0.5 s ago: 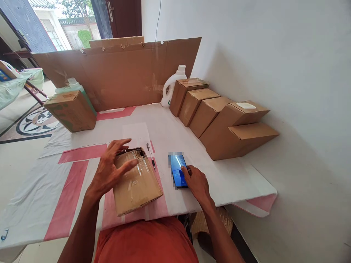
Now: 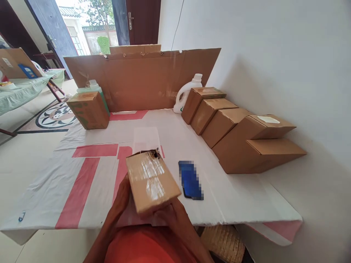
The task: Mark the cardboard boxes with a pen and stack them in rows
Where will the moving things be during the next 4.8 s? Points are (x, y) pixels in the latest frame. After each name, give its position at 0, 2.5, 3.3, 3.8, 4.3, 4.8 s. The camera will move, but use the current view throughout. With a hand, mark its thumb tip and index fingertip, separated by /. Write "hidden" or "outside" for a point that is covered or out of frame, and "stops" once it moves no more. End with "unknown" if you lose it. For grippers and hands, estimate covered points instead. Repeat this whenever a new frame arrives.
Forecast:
taped cardboard box: (152, 181) (85, 124) stops
flat cardboard box with printed text: (269, 156) (269, 156) (223, 147) (126, 160) (133, 158) (132, 164)
right hand: (156, 210)/(158, 189) (337, 174)/(314, 170) (242, 167)/(232, 153) (147, 163)/(143, 156) (148, 162)/(147, 157) (153, 162)/(151, 154)

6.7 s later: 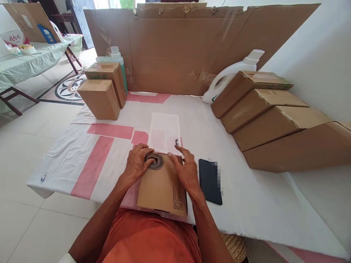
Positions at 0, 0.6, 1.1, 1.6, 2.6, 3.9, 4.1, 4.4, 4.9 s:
flat cardboard box with printed text: (162, 184) (163, 184) (162, 187) (161, 186) (165, 185) (155, 190) (166, 189) (166, 189) (166, 185)
black smartphone: (211, 181) (211, 181) (211, 181) (211, 181) (211, 181) (174, 180) (159, 172) (160, 171) (210, 176)
black and clear pen: (178, 146) (177, 149) (180, 162) (176, 162) (184, 146) (180, 147) stops
left hand: (152, 159)/(154, 150) (152, 160)/(148, 146) (157, 181)/(145, 155) (156, 181)/(145, 155) (153, 177)/(145, 157) (154, 177)/(146, 157) (151, 174)/(149, 158) (151, 175)/(148, 157) (142, 168)/(144, 158)
right hand: (172, 153)/(174, 148) (181, 159)/(184, 162) (164, 158)/(165, 158) (158, 162)/(160, 167) (186, 157)/(187, 159) (179, 174)/(166, 168) (170, 161)/(149, 166) (171, 158)/(151, 166) (213, 167)/(210, 174)

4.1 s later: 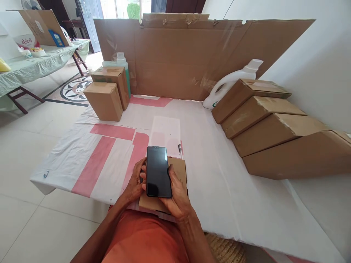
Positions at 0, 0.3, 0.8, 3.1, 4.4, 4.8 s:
flat cardboard box with printed text: (165, 188) (164, 189) (165, 185) (96, 110) stops
tall cardboard box with white label: (299, 156) (299, 156) (299, 156) (299, 156) (237, 126) (154, 130)
black smartphone: (158, 172) (159, 171) (208, 179) stops
left hand: (151, 174)/(149, 158) (150, 175)/(148, 158) (142, 168)/(144, 158) (95, 118)/(85, 118) unknown
right hand: (169, 162)/(149, 165) (170, 159)/(151, 165) (211, 169)/(208, 177) (111, 123)/(112, 115) (240, 155)/(237, 144) (166, 154)/(167, 143)

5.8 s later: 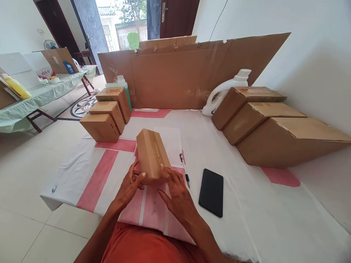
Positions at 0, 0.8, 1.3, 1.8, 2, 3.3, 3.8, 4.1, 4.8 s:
tall cardboard box with white label: (152, 155) (170, 216) (164, 198) (163, 181) (164, 177) (165, 170) (162, 175) (159, 178) (159, 185)
black and clear pen: (185, 169) (185, 169) (185, 169) (185, 169) (185, 169) (185, 169) (185, 169) (185, 169) (210, 159)
left hand: (145, 170)/(138, 161) (175, 226)/(167, 158) (162, 168)/(163, 156) (162, 156)/(164, 153) (162, 156)/(164, 154) (161, 157)/(165, 154) (161, 157)/(162, 153) (160, 156)/(162, 154) (166, 176)/(162, 155)
right hand: (160, 186)/(162, 165) (180, 162)/(175, 163) (170, 153)/(167, 150) (165, 155)/(161, 157) (164, 157)/(161, 158) (167, 163)/(163, 158) (166, 163)/(161, 157) (169, 162)/(166, 157) (191, 157)/(192, 161)

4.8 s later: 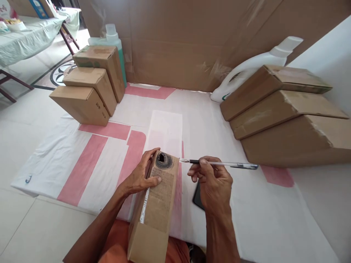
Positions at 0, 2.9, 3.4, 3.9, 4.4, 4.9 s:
tall cardboard box with white label: (155, 208) (125, 143) (59, 115) (69, 111) (61, 111) (61, 111)
plain cardboard box with blackened corner hole: (299, 142) (299, 142) (299, 142) (299, 142) (299, 142) (308, 142)
black and clear pen: (219, 164) (179, 159) stops
right hand: (195, 159)/(195, 162) (127, 171)/(135, 159) (97, 160)/(99, 147) (84, 157)/(88, 142) outside outside/(332, 158)

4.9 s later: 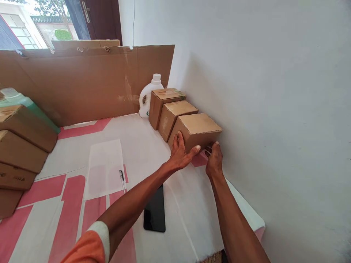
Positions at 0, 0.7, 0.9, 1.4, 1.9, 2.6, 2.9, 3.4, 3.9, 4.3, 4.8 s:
plain cardboard box with blackened corner hole: (195, 132) (85, 184) (93, 179) (102, 178) (103, 180) (105, 208) (127, 252) outside outside outside outside
black and clear pen: (122, 180) (122, 180) (122, 180) (122, 180) (122, 180) (122, 180) (122, 180) (122, 180) (122, 180) (122, 180) (123, 188)
left hand: (202, 146)/(179, 132) (29, 253)/(34, 221) (34, 247)/(41, 219) outside/(29, 241) outside/(39, 235) outside/(7, 223) outside/(64, 237) outside/(52, 253) outside/(54, 250) outside/(58, 253) outside/(65, 245)
right hand: (218, 140)/(206, 139) (84, 221)/(91, 196) (85, 219)/(93, 195) (93, 214)/(98, 194) (98, 213)/(100, 196) outside outside outside outside outside (124, 198)/(129, 201)

